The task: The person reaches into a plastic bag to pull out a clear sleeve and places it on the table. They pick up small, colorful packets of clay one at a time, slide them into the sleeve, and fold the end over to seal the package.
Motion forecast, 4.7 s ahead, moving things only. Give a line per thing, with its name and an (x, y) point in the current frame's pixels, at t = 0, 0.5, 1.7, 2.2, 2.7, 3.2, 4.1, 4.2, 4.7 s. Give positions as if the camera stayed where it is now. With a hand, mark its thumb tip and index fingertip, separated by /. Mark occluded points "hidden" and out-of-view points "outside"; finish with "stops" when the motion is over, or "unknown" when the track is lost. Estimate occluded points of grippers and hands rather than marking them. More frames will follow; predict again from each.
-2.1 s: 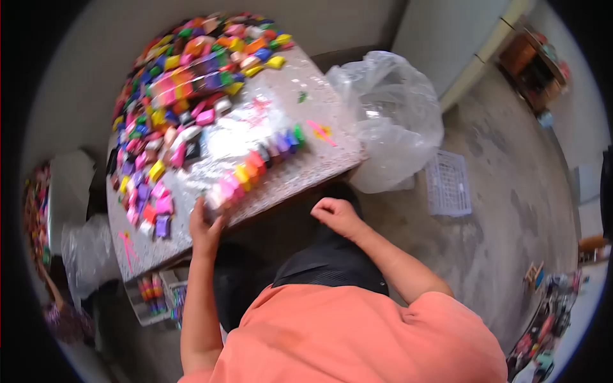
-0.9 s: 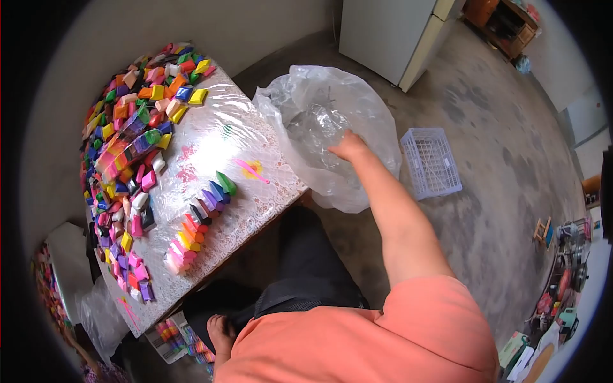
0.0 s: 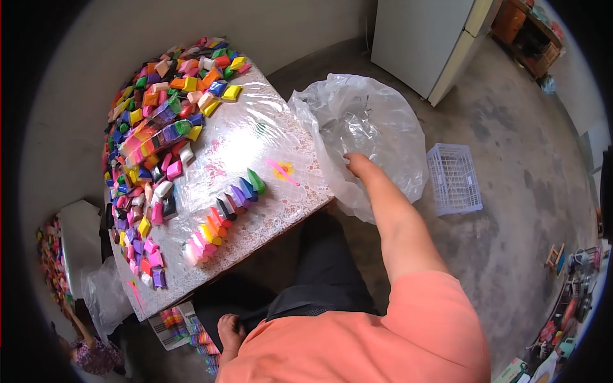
clear plastic sleeve: (354, 136) (356, 145) (162, 312) (166, 302) (153, 315) (165, 327) (168, 324) (167, 320) (100, 231)
left hand: (238, 324)/(238, 319) (245, 314)/(245, 309) (182, 317)/(171, 302) (160, 328)/(161, 323) (135, 324)/(137, 323) (144, 330)/(149, 333) (148, 315)/(149, 316) (149, 309)/(152, 310) (169, 277)/(163, 264)
right hand: (344, 166)/(345, 161) (383, 146)/(388, 149) (150, 312)/(99, 281) (156, 250)/(134, 228) (148, 276)/(148, 270) (153, 299)/(130, 298) (166, 302)/(161, 303) (159, 300)/(155, 300) (110, 216)/(108, 213)

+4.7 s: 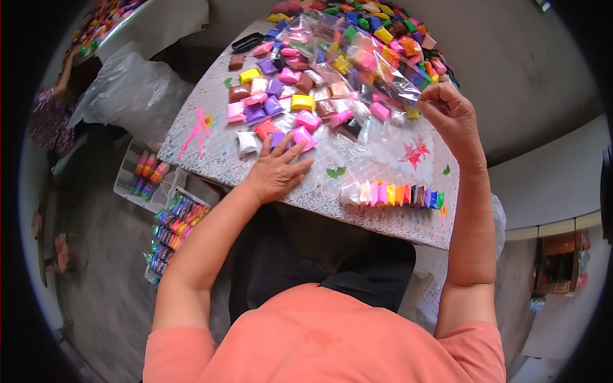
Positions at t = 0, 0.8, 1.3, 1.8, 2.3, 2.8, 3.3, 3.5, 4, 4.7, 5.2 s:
clear plastic sleeve: (356, 72) (381, 143) (374, 142) (369, 145) (362, 146) (354, 141) (353, 143) (346, 145) (350, 151) (345, 140) (361, 147)
left hand: (299, 176)/(308, 159) (349, 155)/(367, 146) (380, 150)/(384, 147) (375, 161)/(376, 152) (374, 162)/(375, 151) (374, 161)/(375, 150) (373, 159)/(372, 150) (361, 161)/(365, 154) (363, 161)/(368, 154) (364, 159)/(368, 151) (350, 152)/(349, 140)
right hand: (418, 104)/(422, 103) (399, 131)/(401, 127) (407, 137)/(409, 132) (402, 139)/(403, 137) (406, 128)/(407, 128) (393, 124)/(388, 102) (388, 114)/(388, 113) (350, 130)/(348, 125) (323, 133)/(334, 135) (325, 127)/(331, 127) (331, 129)/(340, 125)

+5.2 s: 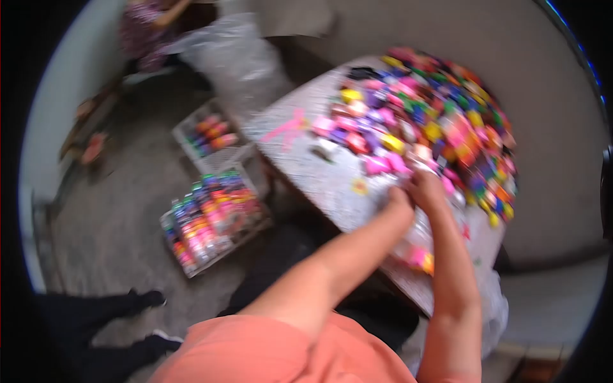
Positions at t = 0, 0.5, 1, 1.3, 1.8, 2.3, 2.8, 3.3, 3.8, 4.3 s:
clear plastic sleeve: (421, 211) (423, 217) (423, 217) (419, 218) (426, 216) (415, 210) (422, 211) (422, 211) (424, 215) (437, 220)
left hand: (410, 210)/(414, 200) (402, 206)/(400, 201) (402, 206)/(402, 199) (402, 205)/(403, 198) (402, 204)/(403, 197) (391, 202)/(390, 195) (391, 204)/(390, 197) (405, 200)/(407, 205) (383, 211)/(385, 200) (389, 207)/(390, 204)
right hand: (406, 184)/(414, 184) (425, 182)/(424, 176) (434, 188)/(434, 162) (423, 177)/(424, 170) (439, 150)/(437, 148) (421, 222)/(421, 224) (437, 235)/(438, 235) (434, 247)/(437, 241) (443, 249)/(438, 243) (455, 254)/(455, 251)

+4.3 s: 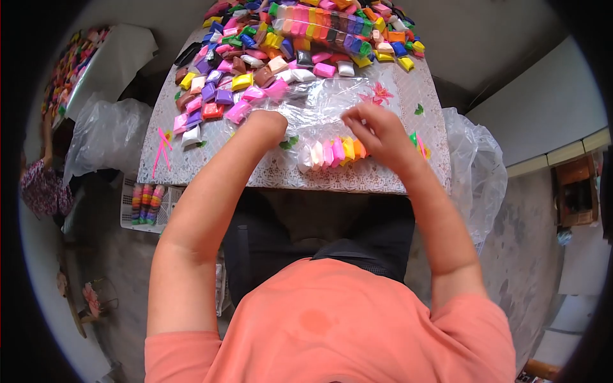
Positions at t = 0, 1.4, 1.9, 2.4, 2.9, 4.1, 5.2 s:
clear plastic sleeve: (316, 107) (309, 107) (313, 104) (316, 105) (313, 105) (299, 115) (301, 118)
left hand: (273, 134)/(276, 130) (263, 121)/(252, 119) (265, 127)/(261, 116) (279, 137)/(273, 136) (256, 134)/(262, 129) (258, 137)/(260, 137) (266, 138)/(266, 140)
right hand: (349, 123)/(347, 120) (290, 139)/(286, 134) (291, 136)/(286, 135) (293, 141)/(289, 133) (293, 135)/(293, 133) (335, 125)/(322, 124) (296, 170)/(295, 142)

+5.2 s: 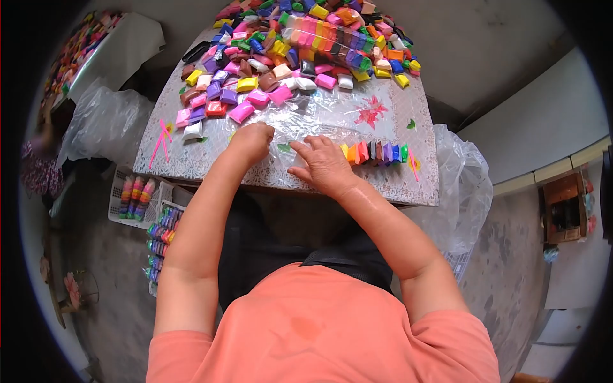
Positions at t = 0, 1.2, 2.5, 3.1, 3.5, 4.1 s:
bunch of white and pink clay packets: (319, 155) hidden (282, 130) (273, 130) stops
left hand: (267, 139)/(267, 141) (273, 144)/(276, 139) (274, 147)/(262, 119) (274, 145)/(261, 118) (271, 144)/(268, 125) (259, 130)/(258, 121)
right hand: (294, 171)/(295, 143) (290, 136)/(284, 118) (284, 142)/(297, 106) (273, 142)/(283, 115) (273, 145)/(274, 118) (280, 135)/(280, 120)

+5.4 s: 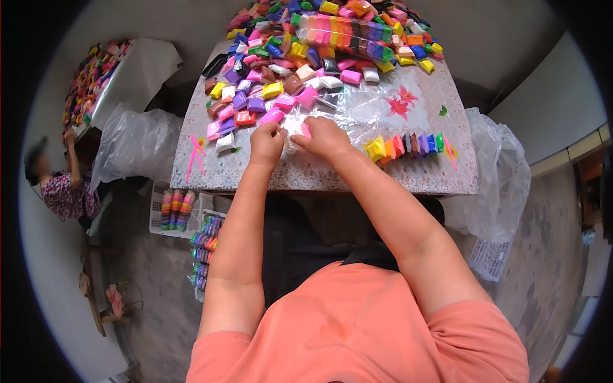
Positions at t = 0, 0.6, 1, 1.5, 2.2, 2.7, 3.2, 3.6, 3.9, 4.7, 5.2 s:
clear plastic sleeve: (330, 120) (346, 119) (337, 128) (336, 124) (338, 121) (333, 125) (333, 125) (333, 125) (327, 123) (331, 119) (332, 120)
bunch of white and pink clay packets: (295, 132) hidden hidden hidden hidden (299, 140) (299, 140) (299, 140) (299, 140) (307, 142) (310, 140)
bunch of yellow, orange, red and dark clay packets: (392, 147) (392, 147) (387, 149) (387, 147) (386, 148) (390, 147) (386, 146) (384, 147) (375, 138) (326, 135) (334, 136)
left hand: (284, 132)/(281, 133) (315, 148)/(320, 126) (311, 149)/(316, 130) (311, 148)/(316, 130) (324, 162)/(334, 136) (364, 173)/(372, 151) (371, 173)/(376, 155) (365, 174)/(366, 156) (341, 162)/(343, 143) (317, 149)/(312, 115) (321, 149)/(317, 118)
right hand: (292, 141)/(306, 125) (317, 132)/(315, 115) (376, 157)/(375, 129) (378, 163)/(377, 132) (380, 159)/(379, 131) (389, 161)/(389, 123) (380, 162)/(375, 133) (371, 158)/(368, 135) (367, 147)/(367, 124) (320, 147)/(310, 118) (344, 150)/(338, 121)

